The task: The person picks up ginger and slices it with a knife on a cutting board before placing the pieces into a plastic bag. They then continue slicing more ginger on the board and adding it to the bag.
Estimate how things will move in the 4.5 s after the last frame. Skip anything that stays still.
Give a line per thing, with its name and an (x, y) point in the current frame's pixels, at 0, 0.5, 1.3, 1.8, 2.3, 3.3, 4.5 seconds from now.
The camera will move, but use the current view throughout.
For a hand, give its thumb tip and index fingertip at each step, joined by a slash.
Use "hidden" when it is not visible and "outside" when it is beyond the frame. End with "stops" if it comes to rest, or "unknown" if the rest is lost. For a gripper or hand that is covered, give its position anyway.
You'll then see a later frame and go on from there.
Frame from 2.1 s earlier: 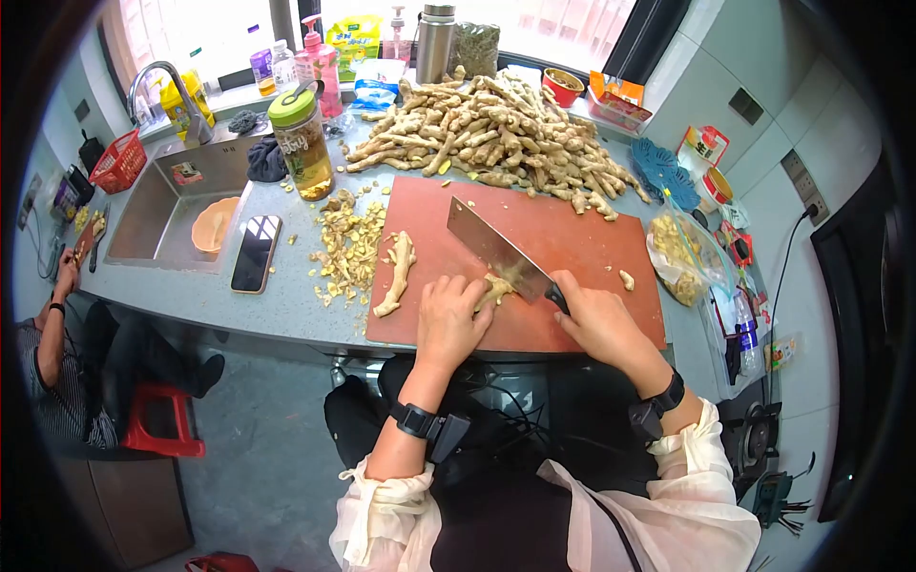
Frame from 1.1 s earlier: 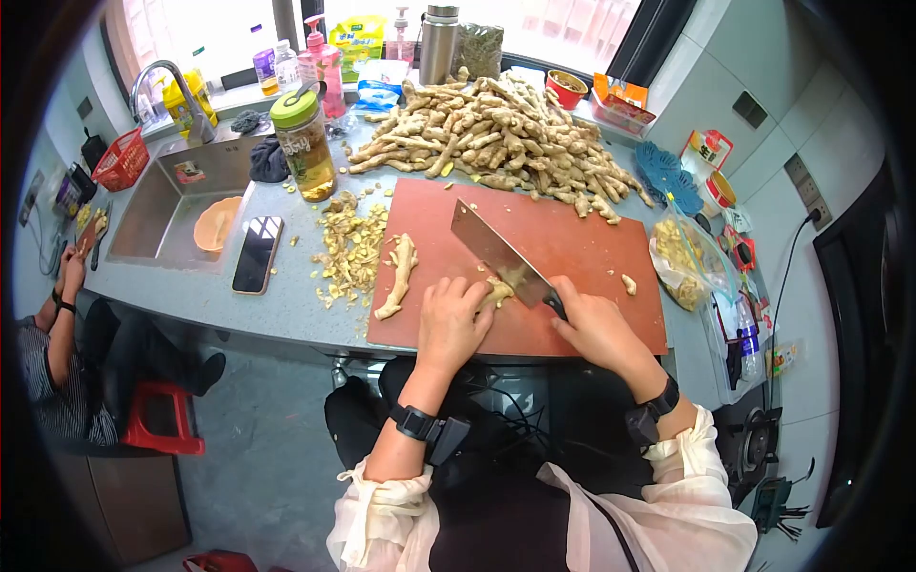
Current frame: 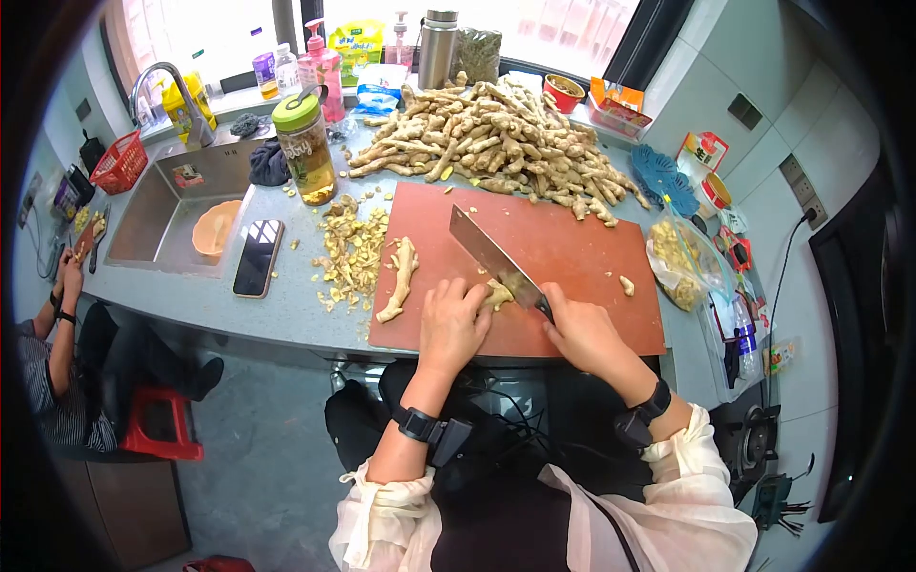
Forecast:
cleaver with black handle: (499, 262) (511, 256) (505, 256) (507, 264) (498, 256) (498, 254) (488, 276)
left hand: (485, 307)/(483, 293) (483, 307)/(483, 294) (484, 306)/(484, 293) (484, 305)/(483, 294) (485, 303)/(484, 291) (484, 304)/(482, 289) (498, 292)/(492, 286)
right hand: (548, 327)/(548, 295) (563, 324)/(562, 284) (550, 320)/(552, 285) (559, 327)/(558, 293) (546, 316)/(546, 282) (543, 321)/(545, 285) (521, 337)/(529, 273)

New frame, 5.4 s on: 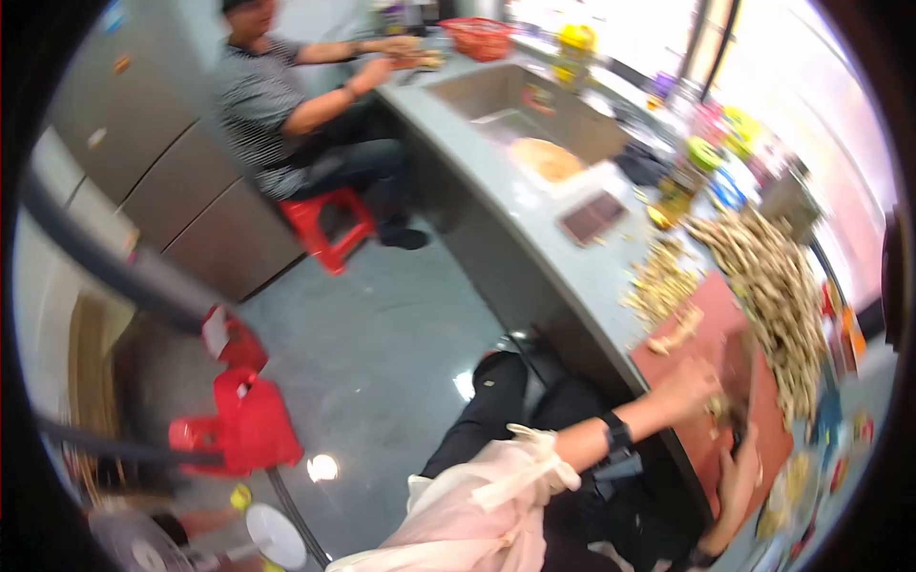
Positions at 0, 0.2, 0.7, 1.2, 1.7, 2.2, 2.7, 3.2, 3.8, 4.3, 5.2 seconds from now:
cleaver with black handle: (737, 379) (734, 367) (743, 385) (737, 385) (737, 380) (746, 389) (740, 392) (734, 418) (753, 399) (742, 397) (750, 389)
branched piece of ginger root: (714, 406) (715, 403) (717, 408) (721, 403) (713, 404) (711, 401) (713, 401) (712, 362) (711, 400) stops
left hand: (701, 401)/(710, 392) (703, 399)/(710, 391) (712, 403)/(709, 398) (714, 399)/(712, 391) (704, 401)/(712, 391) (704, 401)/(711, 392) (706, 400)/(712, 391) (708, 368)/(713, 351) (708, 402)/(711, 392) stops
right hand: (724, 447)/(744, 419) (721, 431)/(739, 417) (729, 448)/(751, 421) (715, 443)/(747, 411) (722, 445)/(741, 420) (731, 458)/(750, 431) (724, 456)/(743, 432) (719, 484)/(731, 462) (735, 468)/(754, 442) (727, 466)/(743, 448) (734, 457)/(754, 433)

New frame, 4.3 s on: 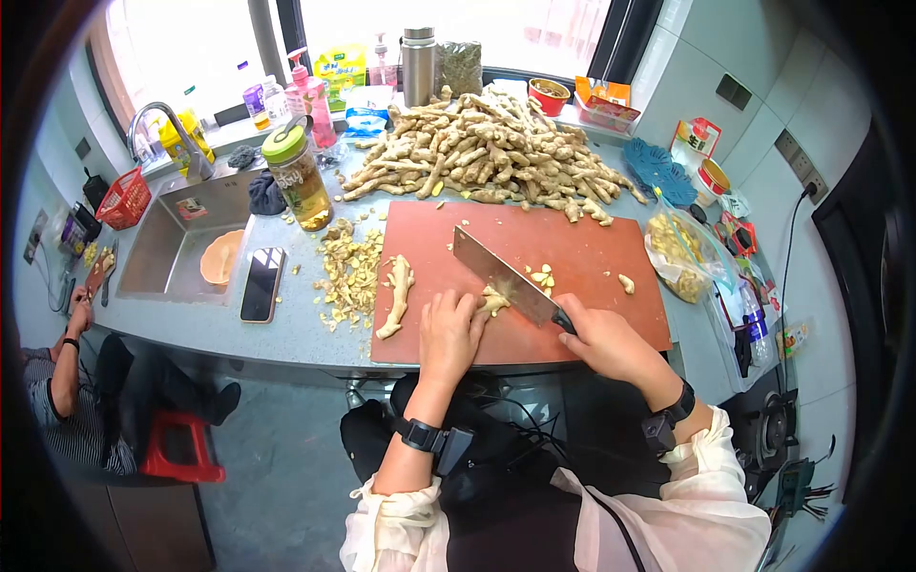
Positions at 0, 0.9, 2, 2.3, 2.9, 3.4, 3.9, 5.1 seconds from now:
cleaver with black handle: (508, 279) (507, 266) (512, 251) (520, 243) (527, 247) (531, 242) (526, 253) (532, 246)
left hand: (484, 314)/(477, 304) (482, 315)/(476, 306) (484, 311)/(478, 303) (482, 311)/(476, 300) (372, 416)/(360, 408) (329, 454)/(323, 454) (303, 429)/(293, 414) (246, 309)/(238, 284)
right hand: (565, 338)/(563, 308) (561, 326)/(557, 289) (540, 315)/(541, 291) (546, 303)/(546, 288) (549, 302)/(549, 290) (552, 299)/(553, 281) (541, 303)/(544, 278) (544, 312)/(545, 289)

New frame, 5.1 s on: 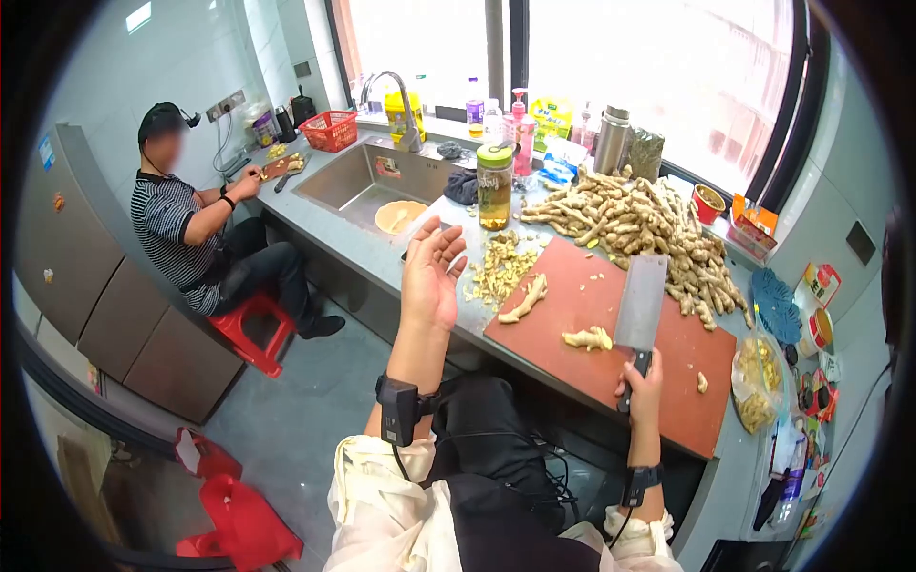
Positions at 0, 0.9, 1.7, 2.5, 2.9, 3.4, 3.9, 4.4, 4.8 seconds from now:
cleaver with black handle: (640, 309) (653, 307) (619, 318) (606, 311) (608, 315) (602, 313) (609, 302) (607, 312) (601, 307)
left hand: (435, 233)/(434, 220) (586, 332)/(584, 318) (577, 331)/(570, 318) (581, 332)/(575, 321) stops

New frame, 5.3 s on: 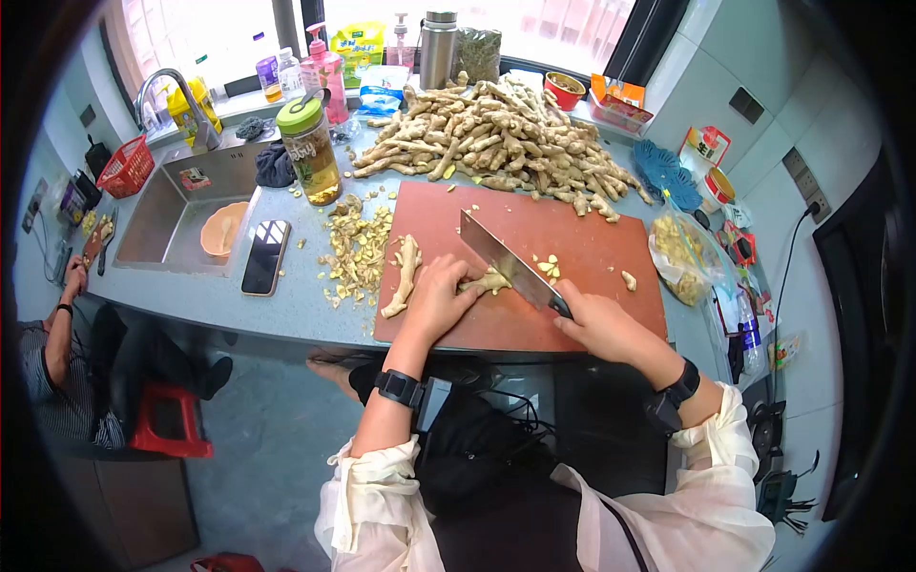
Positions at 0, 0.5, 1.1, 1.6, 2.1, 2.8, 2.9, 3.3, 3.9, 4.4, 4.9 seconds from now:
cleaver with black handle: (510, 263) (505, 241) (508, 258) (483, 240) (508, 258) (486, 242) (489, 240) (502, 262) stops
right hand: (559, 321)/(562, 299) (547, 303)/(546, 275) (556, 323)/(557, 297) (526, 301)/(528, 275) (558, 318)/(557, 291) (528, 302)/(533, 280) (527, 302)/(533, 280) (543, 323)/(549, 301) (559, 320)/(556, 287) stops

